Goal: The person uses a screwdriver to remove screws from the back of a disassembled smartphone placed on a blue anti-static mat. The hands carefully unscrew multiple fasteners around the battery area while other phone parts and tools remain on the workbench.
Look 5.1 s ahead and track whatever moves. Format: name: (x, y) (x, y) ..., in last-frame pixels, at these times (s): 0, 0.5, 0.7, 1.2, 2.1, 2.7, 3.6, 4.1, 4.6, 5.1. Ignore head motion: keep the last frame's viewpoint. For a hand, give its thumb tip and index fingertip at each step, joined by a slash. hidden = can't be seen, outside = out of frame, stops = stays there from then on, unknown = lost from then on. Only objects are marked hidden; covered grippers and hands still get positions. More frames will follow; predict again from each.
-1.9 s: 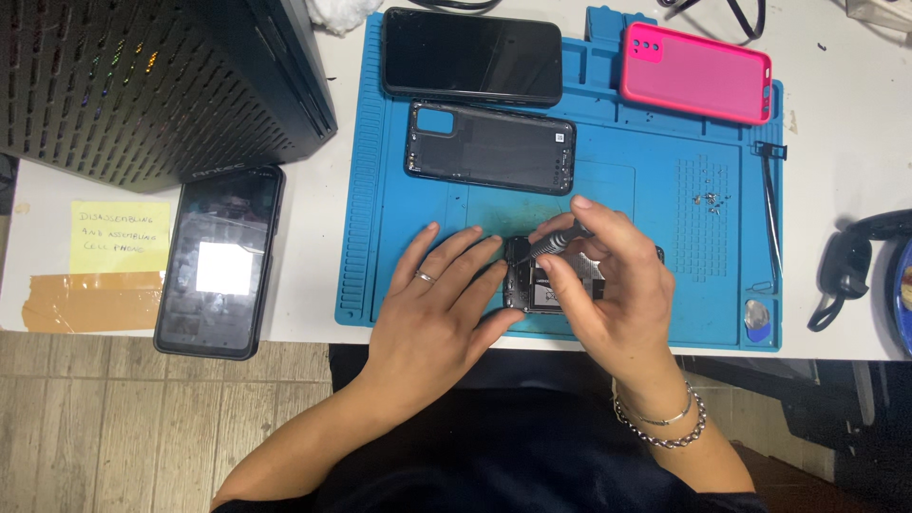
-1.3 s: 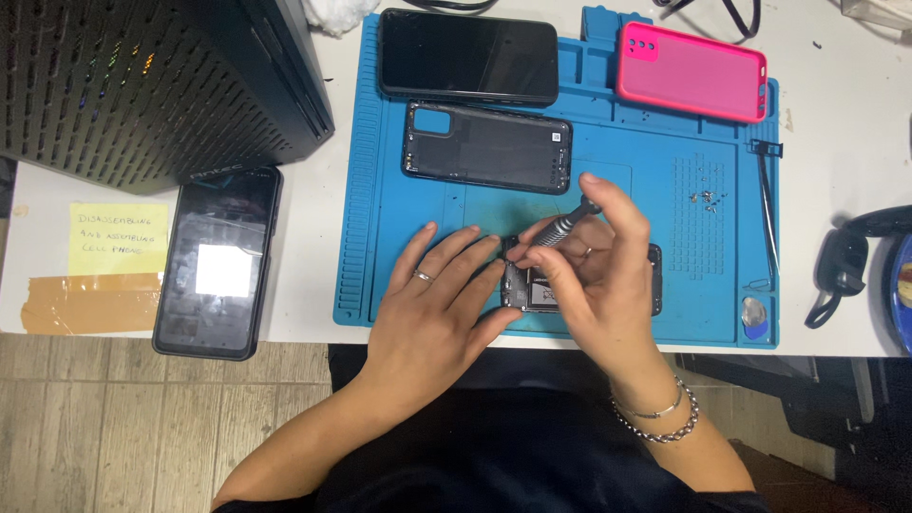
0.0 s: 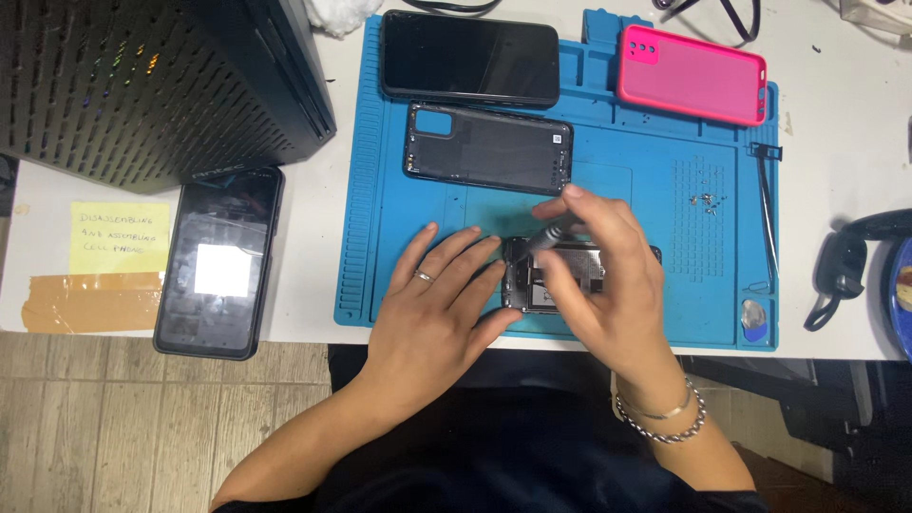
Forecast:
right hand: (543, 248)/(568, 195) (523, 263)/(568, 197) (569, 255)/(574, 202) (541, 251)/(580, 192) (545, 255)/(580, 201) (545, 259)/(575, 211) stops

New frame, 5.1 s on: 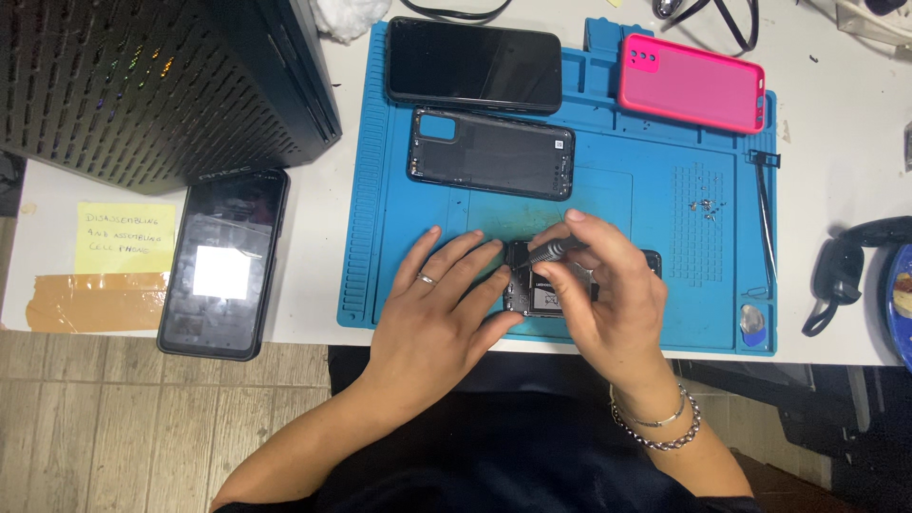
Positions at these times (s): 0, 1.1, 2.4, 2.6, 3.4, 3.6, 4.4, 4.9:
right hand: (542, 266)/(574, 218) (553, 269)/(552, 223) (541, 268)/(578, 213) stops

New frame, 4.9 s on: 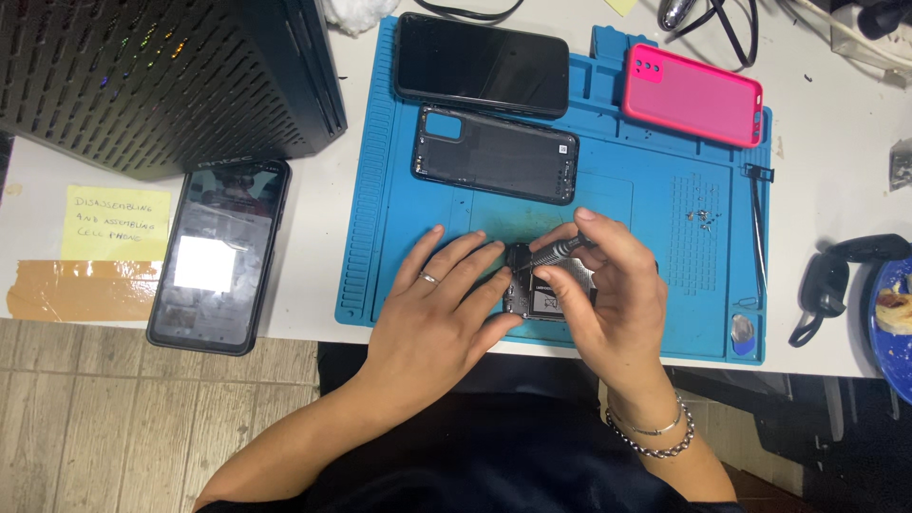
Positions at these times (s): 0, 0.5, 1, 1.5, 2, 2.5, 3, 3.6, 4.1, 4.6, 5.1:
right hand: (542, 271)/(581, 218) (542, 272)/(581, 219) (545, 273)/(583, 221) (556, 270)/(575, 221) (530, 270)/(580, 213) (566, 268)/(579, 226) (577, 268)/(579, 228) (579, 263)/(579, 224) (550, 262)/(612, 196) stops

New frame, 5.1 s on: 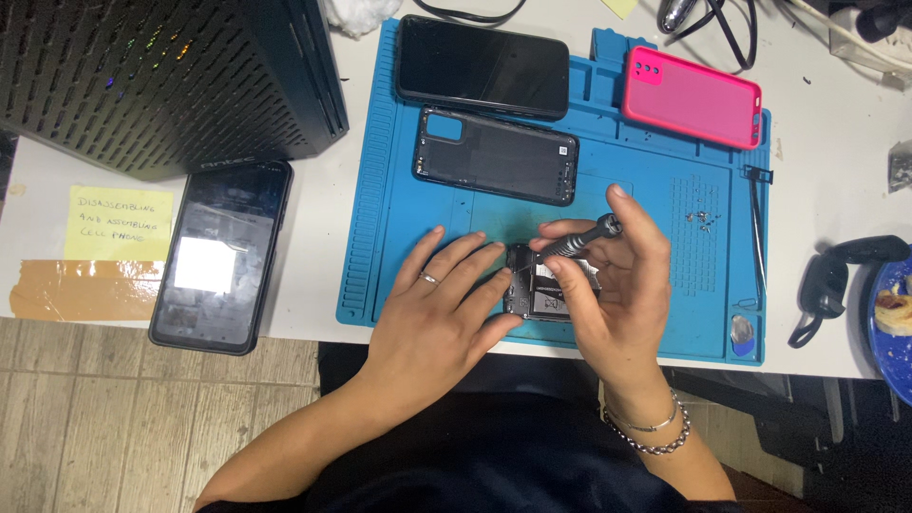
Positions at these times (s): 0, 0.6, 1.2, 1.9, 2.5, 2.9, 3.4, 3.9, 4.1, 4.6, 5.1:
black and gray precision screwdriver: (567, 245) (569, 246) (573, 249) (574, 244) (550, 268) (542, 251) (573, 251) (573, 253) (581, 254) (572, 258) (560, 265)
left hand: (524, 316)/(507, 276) (524, 316)/(507, 276) (525, 317)/(508, 277) (526, 316)/(509, 276) (522, 314)/(509, 275) (522, 315)/(514, 274) (519, 337)/(523, 320) (531, 359)/(516, 341) stops
right hand: (551, 262)/(611, 197) (555, 261)/(610, 202) (561, 256)/(607, 213) (566, 253)/(611, 203) (553, 276)/(574, 248) (532, 262)/(549, 210) (564, 256)/(613, 199) (559, 257)/(617, 202) (568, 261)/(623, 205) (557, 266)/(602, 212) (552, 272)/(575, 227)

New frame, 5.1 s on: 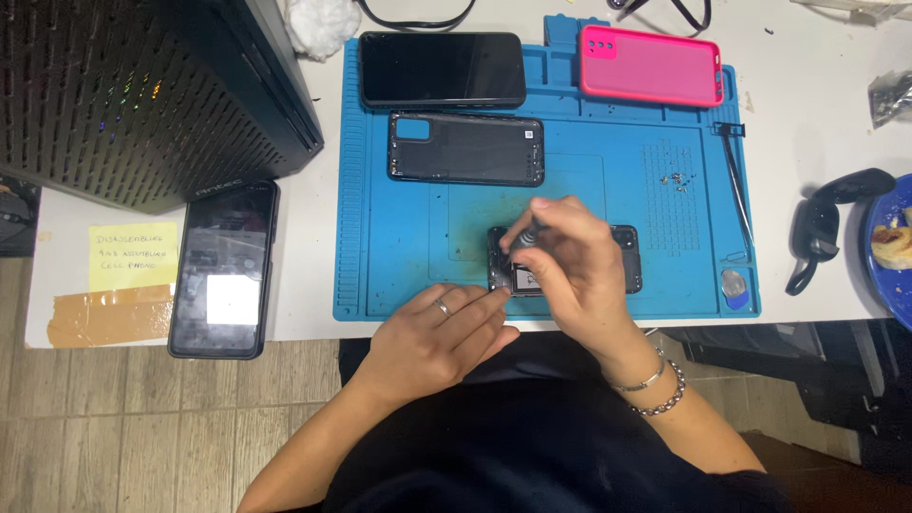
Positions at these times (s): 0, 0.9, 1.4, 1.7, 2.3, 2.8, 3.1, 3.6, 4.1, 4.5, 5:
right hand: (522, 248)/(532, 201) (541, 251)/(549, 210) (519, 263)/(544, 208) (528, 254)/(541, 203) (521, 258)/(538, 201) (523, 248)/(542, 197) (523, 248)/(538, 199) (518, 257)/(519, 214) (509, 270)/(531, 210) (506, 256)/(536, 208) (520, 256)/(540, 206)

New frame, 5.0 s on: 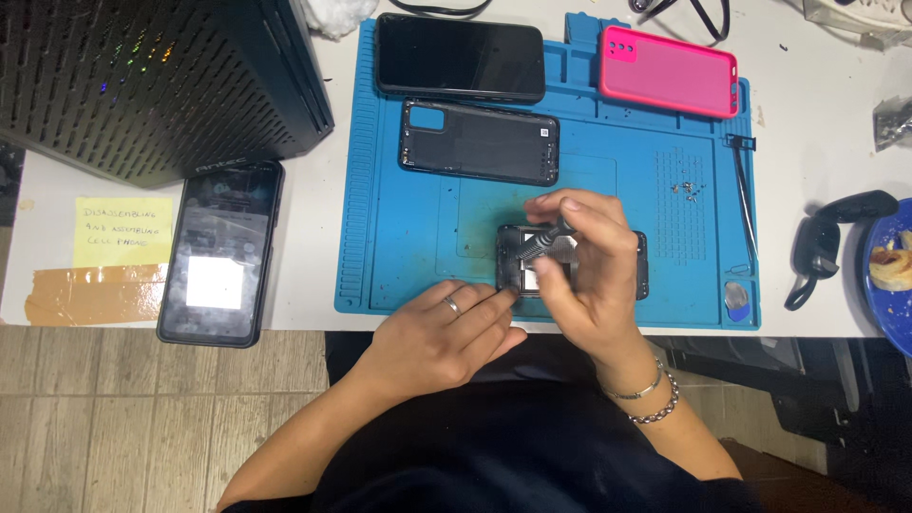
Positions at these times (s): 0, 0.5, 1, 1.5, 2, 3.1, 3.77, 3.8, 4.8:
right hand: (537, 254)/(565, 204) (561, 246)/(571, 205) (534, 246)/(565, 200) (536, 262)/(560, 201) (529, 255)/(560, 201) (526, 255)/(563, 197) (528, 256)/(560, 204) (528, 256)/(559, 202) (544, 252)/(583, 200)

